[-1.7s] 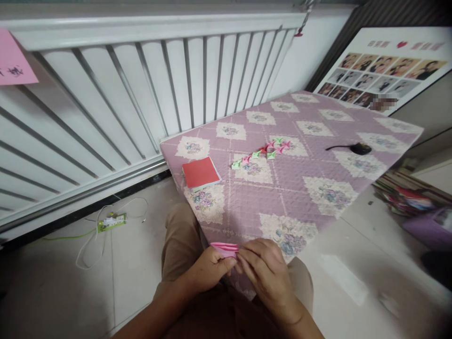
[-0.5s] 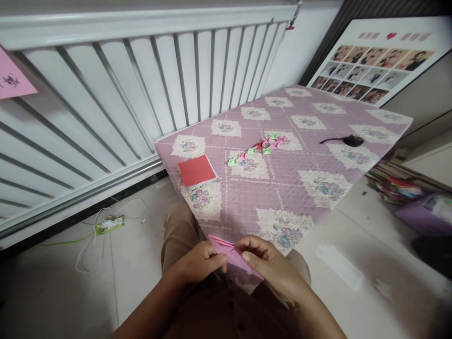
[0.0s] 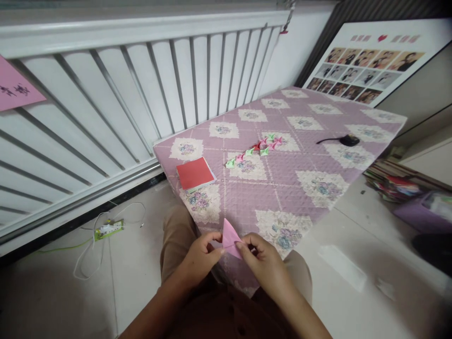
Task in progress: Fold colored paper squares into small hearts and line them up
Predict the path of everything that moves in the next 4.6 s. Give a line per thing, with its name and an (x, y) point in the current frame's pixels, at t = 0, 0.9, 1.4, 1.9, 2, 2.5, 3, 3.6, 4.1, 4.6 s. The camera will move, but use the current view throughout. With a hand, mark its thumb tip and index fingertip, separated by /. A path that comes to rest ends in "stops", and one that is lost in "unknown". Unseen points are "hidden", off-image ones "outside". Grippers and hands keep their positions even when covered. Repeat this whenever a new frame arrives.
pink folded paper square: (231, 241) (229, 257) (229, 260) (229, 259) (229, 259) (229, 257) (231, 254) (236, 259) stops
left hand: (223, 251)/(227, 243) (226, 249)/(224, 252) (225, 250)/(223, 254) (224, 250)/(223, 253) (224, 251)/(223, 253) (224, 251)/(223, 253) (227, 253)/(227, 255) (228, 257)/(237, 243) (231, 259)/(234, 260) (227, 262)/(223, 264)
right hand: (237, 242)/(242, 254) (234, 255)/(232, 254) (234, 256)/(232, 255) (234, 259)/(233, 255) (235, 259)/(233, 255) (233, 252)/(233, 254) (234, 256)/(230, 254) (235, 252)/(233, 259) (237, 249)/(237, 259) (245, 244)/(245, 252)

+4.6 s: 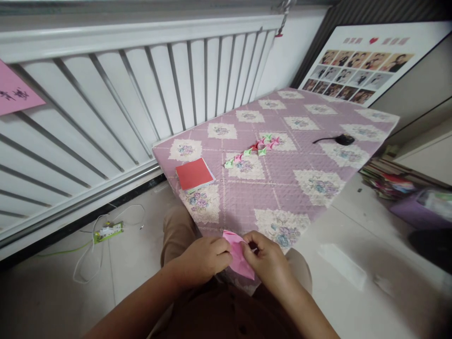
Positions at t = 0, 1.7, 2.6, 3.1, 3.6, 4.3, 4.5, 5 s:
pink folded paper square: (237, 254) (234, 256) (235, 235) (233, 240) (235, 243) (238, 247) stops
left hand: (227, 260)/(223, 263) (222, 262)/(226, 271) (232, 250)/(235, 247) (233, 255)/(232, 261) (232, 257)/(231, 265) (228, 242)/(229, 244) (226, 240)/(226, 244) (225, 240)/(220, 247)

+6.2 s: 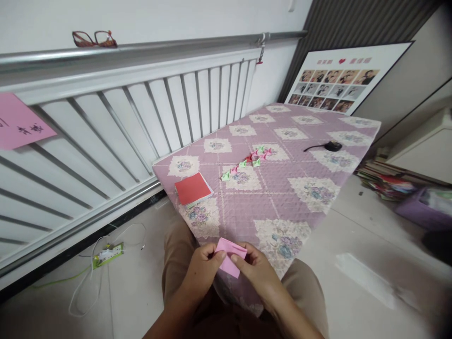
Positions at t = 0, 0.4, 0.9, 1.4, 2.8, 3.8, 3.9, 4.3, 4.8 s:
pink folded paper square: (230, 257) (229, 261) (227, 259) (228, 259) (229, 259) (233, 252) (234, 251) (240, 255) (237, 259)
left hand: (224, 252)/(224, 261) (227, 252)/(229, 253) (224, 251)/(226, 250) (225, 252)/(227, 253) (224, 247)/(226, 255) (227, 238)/(225, 248) (228, 238)/(226, 248) (235, 242)/(236, 242) (231, 257)/(235, 252)
right hand: (232, 252)/(231, 249) (229, 252)/(232, 259) (235, 251)/(240, 256) (240, 247)/(239, 257) (237, 243)/(235, 255) (256, 249)/(253, 247) (250, 260)/(249, 253) (247, 265)/(241, 258) (241, 270)/(237, 263)

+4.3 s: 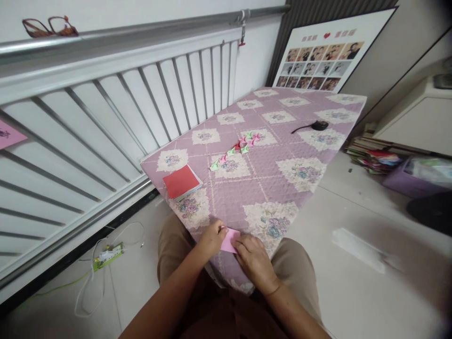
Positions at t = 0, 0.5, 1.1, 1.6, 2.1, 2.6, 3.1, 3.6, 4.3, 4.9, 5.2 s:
left hand: (225, 228)/(226, 228) (221, 243)/(225, 237) (236, 281)/(234, 254) (233, 285)/(235, 256) (237, 287)/(234, 255) (237, 291)/(234, 254) (236, 290)/(233, 255) (219, 245)/(222, 239) (220, 242)/(222, 243) (217, 246)/(220, 246) (217, 246)/(220, 245)
right hand: (236, 249)/(231, 243) (231, 254)/(228, 247) (220, 269)/(215, 243) (232, 237)/(229, 227) (233, 239)/(232, 231) (228, 236)/(226, 232) (229, 236)/(229, 237) (230, 240)/(232, 241) (233, 242)/(236, 245) (237, 246)/(235, 246) (238, 247)/(234, 244)

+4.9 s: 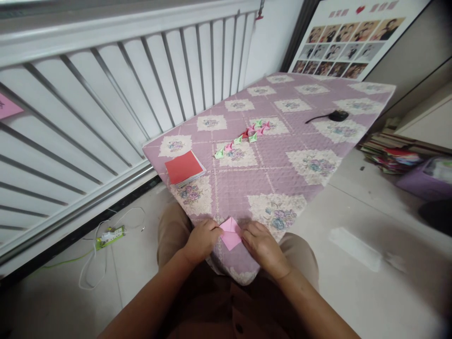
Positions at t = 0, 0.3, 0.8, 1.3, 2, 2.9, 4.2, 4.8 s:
left hand: (218, 234)/(222, 234) (218, 234)/(221, 233) (218, 243)/(226, 233) (220, 244)/(227, 235) (210, 241)/(219, 229) (224, 247)/(229, 233) (233, 259)/(234, 236) (233, 258)/(234, 236)
right hand: (240, 236)/(238, 235) (241, 236)/(236, 233) (242, 239)/(237, 234) (245, 237)/(239, 231) (234, 246)/(225, 235) (231, 247)/(225, 236) (238, 228)/(237, 218) (237, 225)/(235, 226)

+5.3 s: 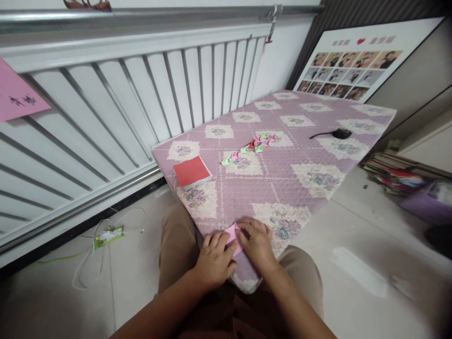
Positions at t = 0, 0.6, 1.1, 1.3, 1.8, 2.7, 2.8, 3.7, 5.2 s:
left hand: (236, 264)/(238, 241) (236, 263)/(239, 241) (234, 263)/(234, 242) (234, 262)/(235, 238) (234, 265)/(236, 242) (229, 257)/(234, 243) (230, 257)/(234, 244) (229, 259)/(235, 247) (228, 261)/(237, 253)
right hand: (240, 229)/(237, 227) (241, 237)/(239, 237) (243, 244)/(240, 243) (245, 248)/(238, 244) (246, 249)/(238, 243) (243, 244)/(237, 235) (242, 242)/(238, 235) (239, 236)/(242, 236) (242, 243)/(240, 244)

